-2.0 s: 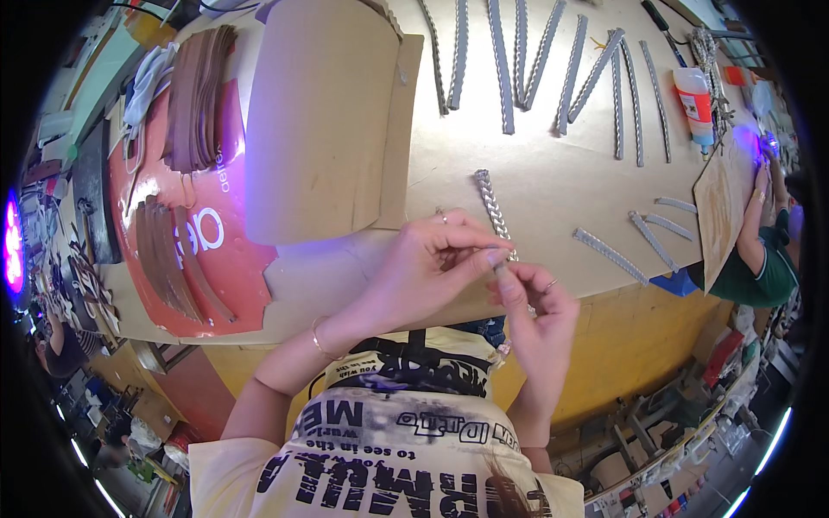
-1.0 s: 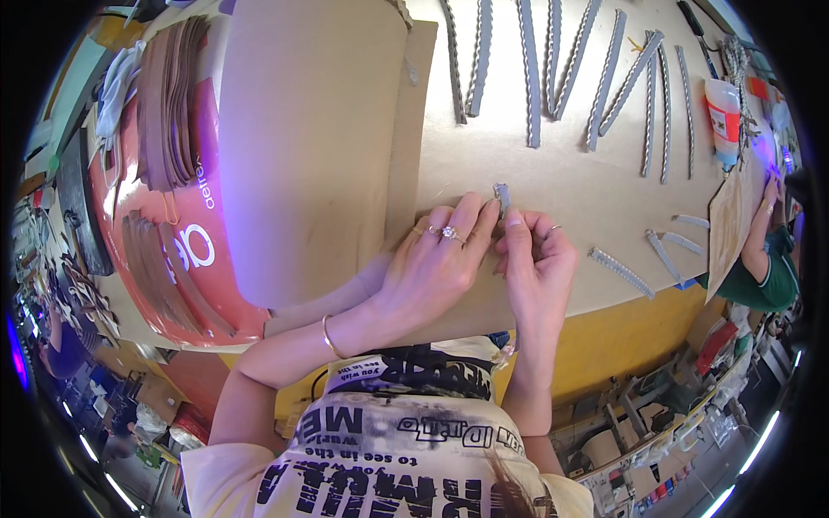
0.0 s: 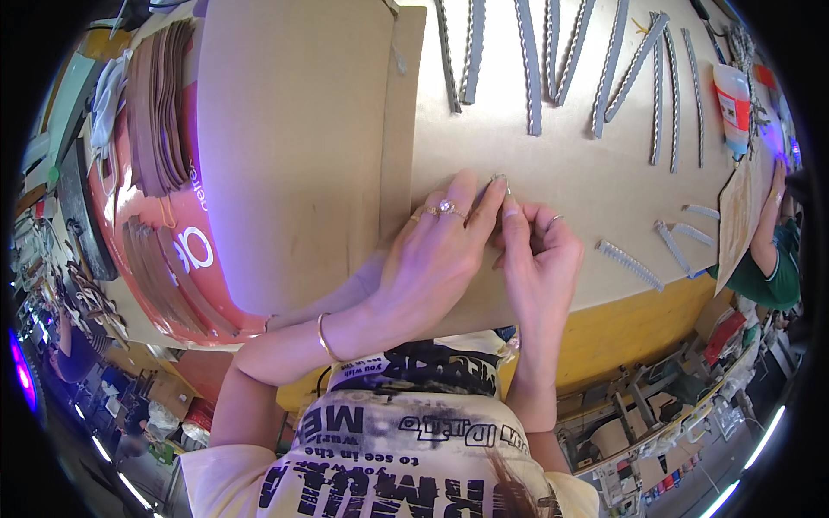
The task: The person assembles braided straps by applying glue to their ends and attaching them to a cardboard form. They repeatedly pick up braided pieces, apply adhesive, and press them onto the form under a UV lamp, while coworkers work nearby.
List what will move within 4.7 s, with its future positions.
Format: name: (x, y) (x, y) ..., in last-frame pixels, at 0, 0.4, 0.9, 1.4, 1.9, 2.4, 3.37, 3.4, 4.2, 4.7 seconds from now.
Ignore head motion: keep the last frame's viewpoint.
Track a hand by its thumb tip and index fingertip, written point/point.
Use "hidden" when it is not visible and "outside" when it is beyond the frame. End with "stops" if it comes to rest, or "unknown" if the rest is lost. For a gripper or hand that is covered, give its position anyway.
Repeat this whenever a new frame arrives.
silver braided strap: (507, 207) (511, 217) (510, 217) (507, 219) (513, 237) (511, 235) (504, 212) (505, 207) (503, 199) (502, 199)
gray backing strip: (508, 209) (510, 217) (508, 217) (504, 218) (510, 236) (509, 234) (503, 211) (504, 206) (501, 198) (499, 198)
left hand: (456, 233)/(500, 181) (463, 232)/(495, 178) (455, 230)/(496, 173) (451, 235)/(499, 191) (445, 233)/(500, 194) (450, 238)/(508, 208) (452, 234)/(497, 192) (454, 235)/(497, 191) (453, 239)/(515, 210) (459, 244)/(522, 225)
right hand: (512, 204)/(501, 218) (521, 235)/(514, 254) (520, 229)/(513, 253) (512, 226)/(511, 259) (517, 248)/(511, 267) (525, 259)/(519, 274) (512, 221)/(508, 247) (513, 222)/(509, 249) (528, 252)/(522, 274) (526, 250)/(520, 272)

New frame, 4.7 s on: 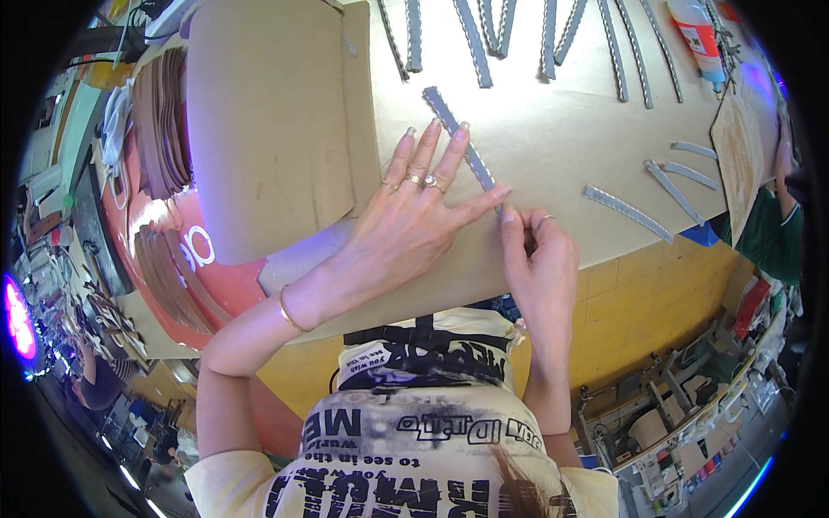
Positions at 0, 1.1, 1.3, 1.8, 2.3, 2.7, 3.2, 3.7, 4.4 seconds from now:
left hand: (444, 215)/(502, 185) (443, 238)/(494, 223) (449, 242)/(498, 217) (458, 242)/(508, 215) (475, 248)/(513, 213) (456, 206)/(474, 169) (456, 196)/(459, 148) (441, 185)/(459, 139) (478, 170)/(459, 144)
right hand: (511, 210)/(512, 237) (523, 226)/(520, 248) (518, 217)/(517, 241) (527, 206)/(524, 237) (537, 174)/(529, 205) (543, 194)/(539, 225) (538, 220)/(536, 244) (530, 221)/(534, 242) (528, 218)/(533, 239)

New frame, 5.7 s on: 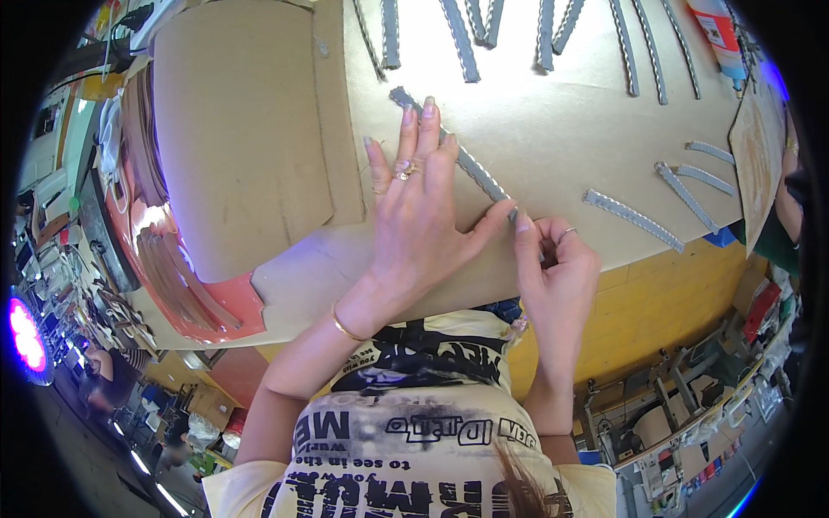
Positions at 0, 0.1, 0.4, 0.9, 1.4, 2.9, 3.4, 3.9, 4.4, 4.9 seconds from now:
silver braided strap: (464, 158) (464, 158) (466, 151) (464, 154) (466, 157) (473, 160) (491, 177) (505, 189) (508, 185) (509, 184)
gray backing strip: (464, 158) (464, 158) (466, 151) (464, 154) (466, 157) (473, 160) (491, 177) (505, 189) (508, 185) (509, 184)
glue bottle with red label and blue cap: (716, 32) (716, 32) (716, 32) (716, 32) (716, 32) (716, 32) (707, 19) (761, 125) (614, 68) (600, 55)
left hand: (496, 202)/(447, 135) (499, 206)/(447, 137) (504, 203)/(451, 133) (507, 207)/(444, 129) (520, 222)/(448, 128) (487, 169)/(425, 84) (494, 192)/(475, 101) (499, 221)/(503, 143) (506, 229)/(508, 148) unknown
right hand: (523, 218)/(528, 244) (522, 218)/(526, 246) (536, 229)/(537, 250) (538, 233)/(537, 246) (549, 241)/(546, 255) (541, 265)/(534, 231) unknown

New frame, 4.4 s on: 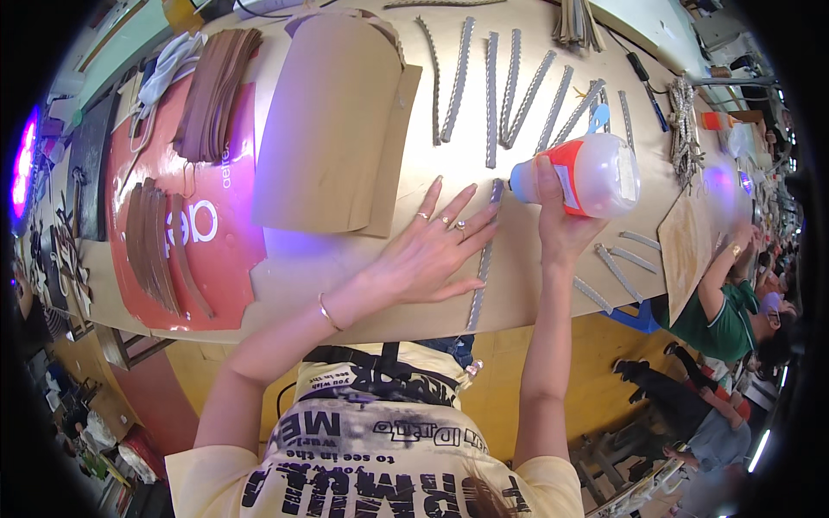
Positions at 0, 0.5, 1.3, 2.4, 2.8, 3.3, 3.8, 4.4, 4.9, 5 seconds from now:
silver braided strap: (487, 251) (487, 251) (486, 252) (488, 246) (486, 249) (486, 253) (485, 259) (488, 270) stops
gray backing strip: (487, 251) (487, 251) (486, 252) (488, 246) (486, 249) (486, 253) (485, 259) (488, 270) stops
glue bottle with red label and blue cap: (580, 177) (573, 169) (568, 200) (554, 276) (547, 299) (544, 319) (533, 343) (635, 357) (679, 248) (675, 206)
right hand: (541, 158)/(564, 151) (535, 154)/(558, 146) (528, 183)/(560, 171) (513, 258)/(543, 242) (508, 284)/(523, 269) (501, 301)/(515, 286) (489, 329)/(504, 309) (626, 351)/(639, 327) (667, 238)/(684, 232) (659, 208)/(683, 201)

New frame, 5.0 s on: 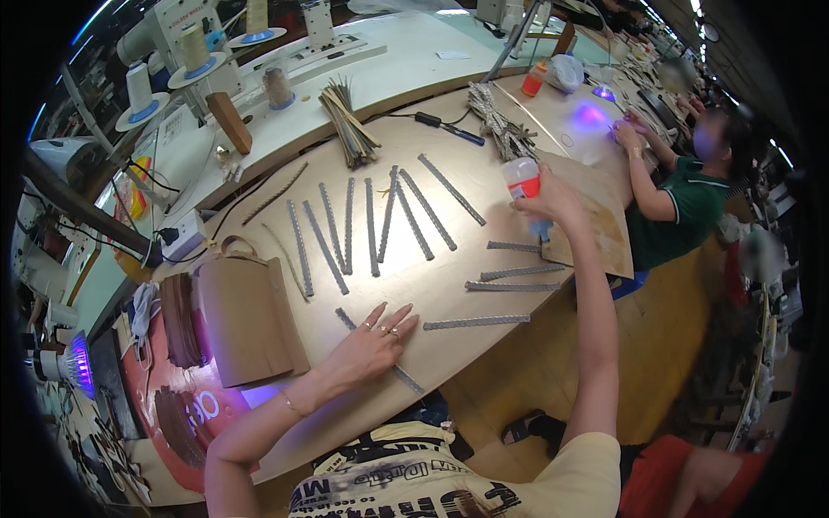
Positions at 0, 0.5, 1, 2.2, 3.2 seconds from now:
silver braided strap: (380, 354) (378, 356) (378, 356) (378, 356) (398, 342)
gray backing strip: (380, 354) (378, 356) (378, 356) (378, 356) (398, 342)
glue bottle with red label and blue cap: (526, 192) (504, 169) stops
left hand: (386, 356)/(385, 351) (386, 391)/(380, 363) (335, 413)/(314, 396) (343, 429)/(328, 423) (269, 379)/(241, 350)
right hand: (515, 206)/(537, 178) (472, 169)/(494, 134) (315, 268)/(304, 213) unknown

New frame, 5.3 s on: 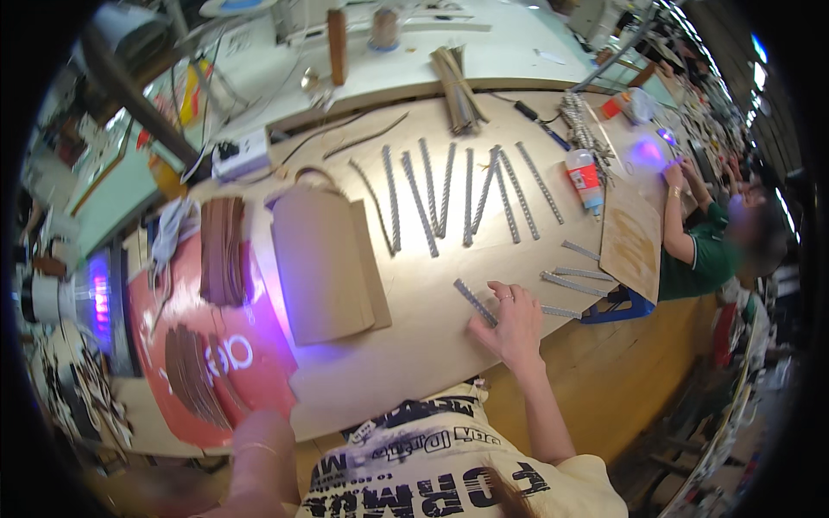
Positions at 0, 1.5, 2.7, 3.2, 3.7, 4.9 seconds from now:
brown leather strip: hidden hidden (227, 246) (299, 340) (313, 271) (311, 272)
right hand: (482, 318)/(493, 289) (548, 184)/(557, 176) (494, 208)/(502, 194) (303, 351)/(274, 280) (353, 256)/(349, 249) (599, 238)/(602, 233)

